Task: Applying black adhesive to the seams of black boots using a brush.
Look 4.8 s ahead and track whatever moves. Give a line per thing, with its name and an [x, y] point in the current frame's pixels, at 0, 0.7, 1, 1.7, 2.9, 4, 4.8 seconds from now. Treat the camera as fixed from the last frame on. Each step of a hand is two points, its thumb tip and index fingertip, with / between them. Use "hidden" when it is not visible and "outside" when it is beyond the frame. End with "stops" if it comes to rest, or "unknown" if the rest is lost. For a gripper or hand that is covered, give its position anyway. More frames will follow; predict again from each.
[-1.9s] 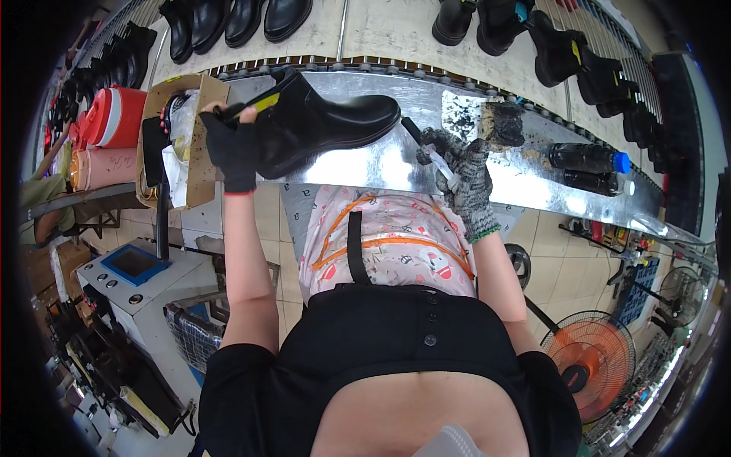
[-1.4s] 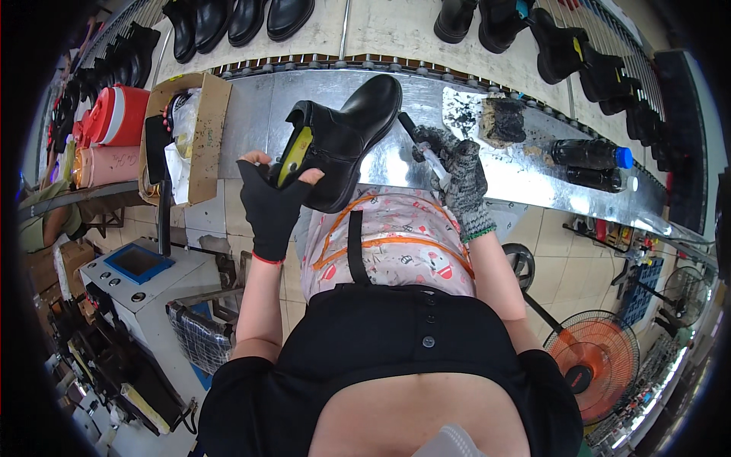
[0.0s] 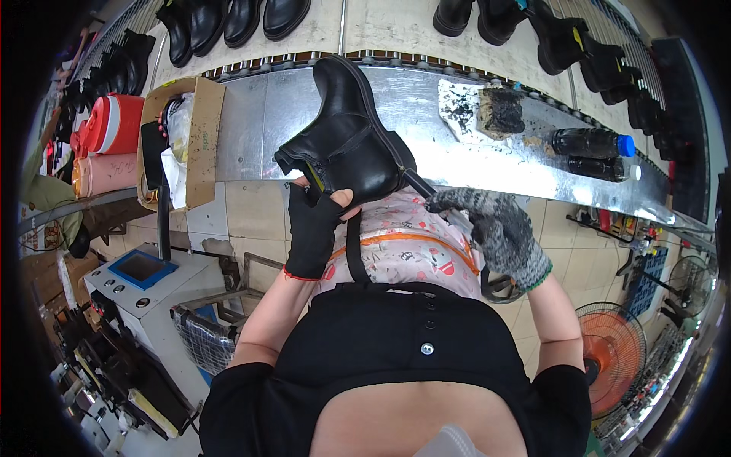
black ankle boot: [346, 139] [345, 126] [323, 141] [298, 116] [341, 118] [351, 126] [351, 126]
adhesive brush with black and clear handle: [440, 202] [447, 223] [491, 166] [495, 153] [494, 178] [454, 130] [415, 117]
left hand: [347, 192]/[329, 175] [321, 164]/[330, 151] [289, 181]/[283, 160] [241, 64]/[236, 57] [335, 60]/[343, 46] [358, 64]/[369, 51] [361, 65]/[373, 51]
right hand: [457, 227]/[437, 200] [453, 249]/[446, 223] [481, 183]/[502, 162] [482, 161]/[486, 149] [485, 181]/[506, 164] [452, 162]/[460, 127] [417, 151]/[411, 109]

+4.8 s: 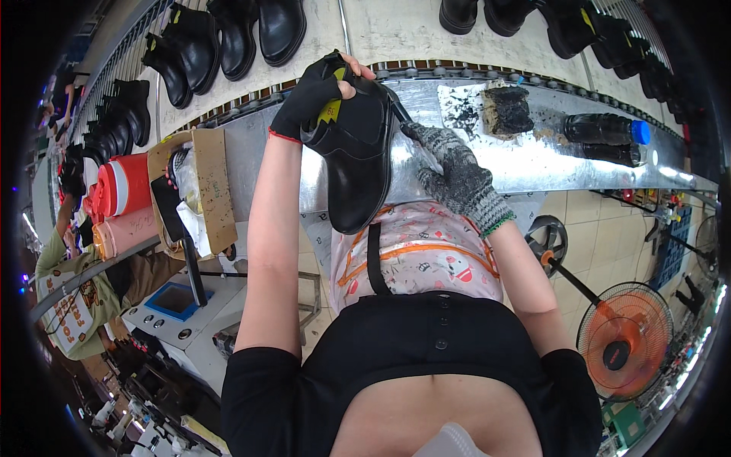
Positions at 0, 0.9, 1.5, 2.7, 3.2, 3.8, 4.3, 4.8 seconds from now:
black ankle boot: [354, 149] [348, 150] [315, 166] outside outside stops
black ankle boot: [281, 29] [281, 29] [281, 29] [281, 29] [291, 8] [302, 35] [348, 129] [351, 148]
adhesive brush with black and clear handle: [416, 134] [495, 171] [526, 169] [501, 153] [500, 169] [497, 165] [501, 162] [508, 171]
left hand: [349, 92]/[358, 73] [334, 90]/[342, 71] [228, 180]/[229, 158] outside [269, 14]/[250, 23] [301, 28]/[277, 15] [327, 147]/[313, 119] [347, 24]/[371, 63]
right hand: [423, 169]/[410, 127] [505, 170]/[500, 137] [506, 173]/[517, 162] [480, 164]/[486, 158] [483, 170]/[489, 164] [482, 168]/[489, 159] [489, 173]/[497, 158] [503, 184]/[519, 158]

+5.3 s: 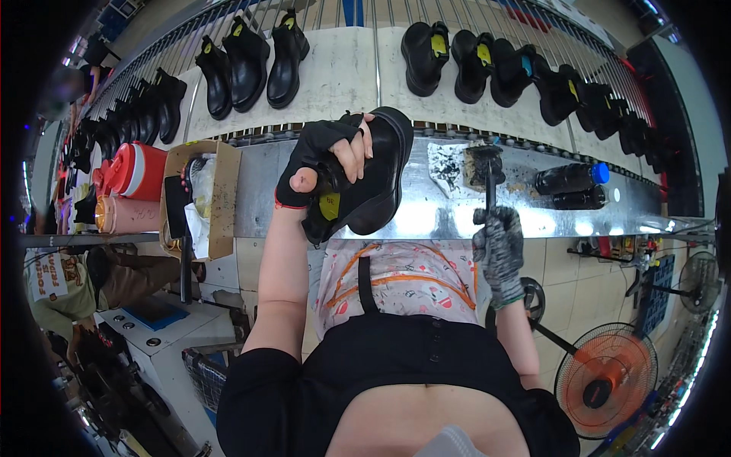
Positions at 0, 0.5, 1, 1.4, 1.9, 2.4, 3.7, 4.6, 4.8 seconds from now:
black ankle boot: [365, 177] [376, 183] [378, 185] [357, 174] [325, 155] [320, 154] [342, 170] [372, 188] [368, 192]
adhesive brush with black and clear handle: [491, 203] [457, 191] [463, 191] [444, 174] [402, 185] [408, 199] [445, 191] [432, 201] [422, 210]
left hand: [277, 190]/[345, 175] [284, 213]/[351, 193] [285, 220]/[350, 197] [259, 176]/[330, 173] [226, 129]/[284, 134] [228, 110]/[274, 116] [314, 154]/[274, 146] [358, 225]/[323, 209] [351, 234]/[325, 216]
right hand: [491, 217]/[492, 211] [484, 228]/[455, 192] [485, 223]/[460, 189] [479, 188]/[445, 182] [410, 199]/[398, 177] [417, 205]/[405, 196] [485, 174]/[446, 181] [443, 200]/[429, 194] [432, 217]/[420, 202]

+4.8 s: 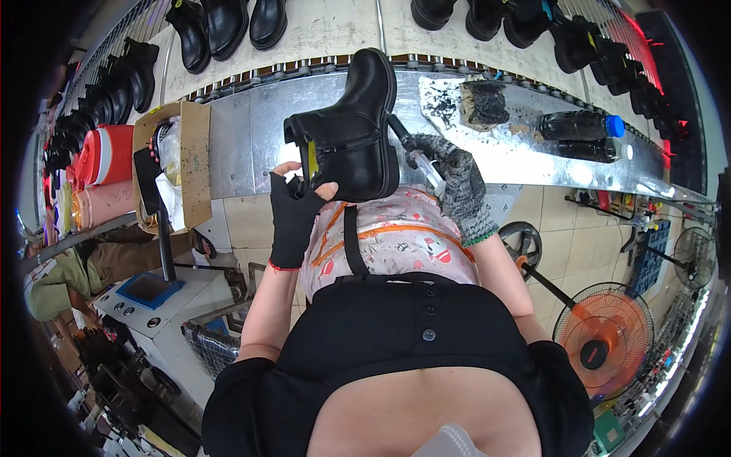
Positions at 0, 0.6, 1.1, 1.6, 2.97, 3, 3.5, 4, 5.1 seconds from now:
black ankle boot: [351, 134] [360, 138] [363, 135] [355, 124] outside stops
adhesive brush with black and clear handle: [415, 152] [440, 179] [456, 206] [463, 212] [486, 154] [485, 155] [476, 148] stops
left hand: [333, 184]/[303, 165] [353, 200]/[337, 170] [359, 186]/[348, 163] [338, 168]/[350, 147] [359, 86]/[342, 60] [359, 89]/[344, 65] [397, 55]/[386, 50] [408, 64]/[401, 54] [405, 68]/[383, 48]
right hand: [427, 160]/[413, 143] [475, 151]/[435, 166] [471, 228]/[457, 208] [480, 226]/[463, 209] [466, 157]/[470, 150] [465, 158]/[468, 151] [458, 151]/[460, 147] stops

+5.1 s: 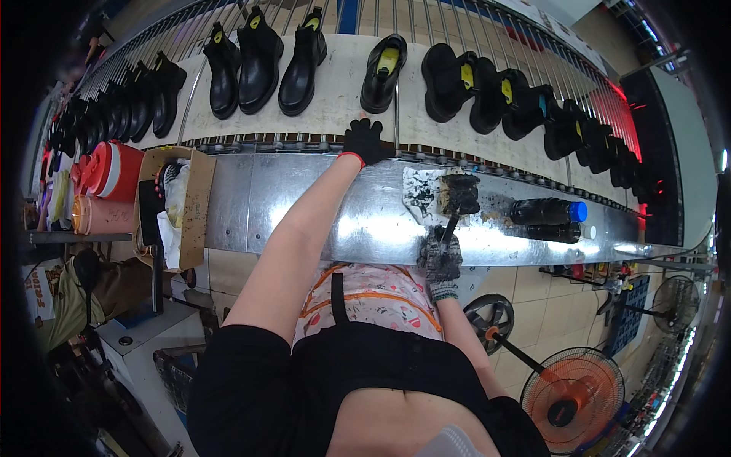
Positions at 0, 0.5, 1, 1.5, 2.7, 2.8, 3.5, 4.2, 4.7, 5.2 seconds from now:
black ankle boot: [303, 66] [303, 66] [303, 66] [303, 66] [303, 66] [303, 66] [303, 66] [303, 66] [327, 70] [319, 68]
adhesive brush with black and clear handle: [448, 233] [448, 234] [452, 235] [439, 244] [415, 205] [404, 203] [413, 200] [410, 203] stops
left hand: [395, 151]/[377, 129] [416, 135]/[402, 119] [394, 205]/[394, 173] [391, 209]/[391, 179] [389, 209]/[389, 180] [388, 209]/[388, 180] [380, 199]/[381, 178] [272, 95]/[271, 101] [318, 110]/[308, 100] [339, 185]/[328, 164]
right hand: [431, 237]/[433, 233] [429, 240]/[433, 233] [433, 238]/[437, 228] [421, 251]/[424, 243] [396, 214]/[393, 213] [392, 214]/[392, 212] [395, 211]/[397, 210] [392, 213]/[395, 212] [396, 214]/[401, 213] [390, 215]/[393, 210]

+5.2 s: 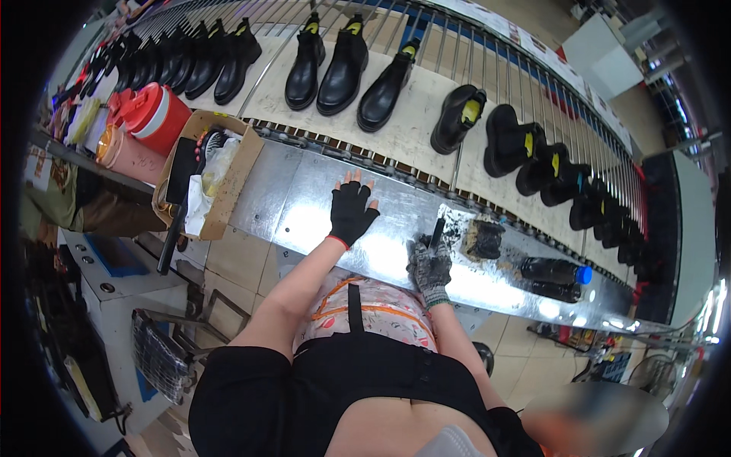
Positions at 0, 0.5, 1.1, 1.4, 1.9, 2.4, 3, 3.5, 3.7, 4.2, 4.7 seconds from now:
black ankle boot: [386, 90] [392, 85] [388, 92] [378, 149] [376, 214] [375, 217] [411, 235] stops
adhesive brush with black and clear handle: [435, 240] [432, 244] [426, 241] [427, 239] [489, 282] [471, 285] [468, 263] [465, 254] [464, 253] [471, 252] [470, 251]
left hand: [374, 204]/[369, 181] [390, 130]/[374, 101] [391, 114]/[371, 92] [371, 184]/[356, 152] [351, 184]/[356, 162] [382, 124]/[388, 165] [383, 151]/[387, 212] [394, 150]/[393, 210] [396, 151]/[395, 209] [406, 155]/[404, 213] [405, 155]/[402, 210]
right hand: [416, 243]/[419, 240] [413, 247]/[419, 243] [407, 244]/[411, 242] [411, 245]/[413, 242] [474, 282]/[496, 272] [468, 291]/[485, 279] [463, 300]/[471, 261] [474, 288]/[461, 252] [473, 284]/[459, 248] [466, 284]/[468, 250] [467, 283]/[466, 250]

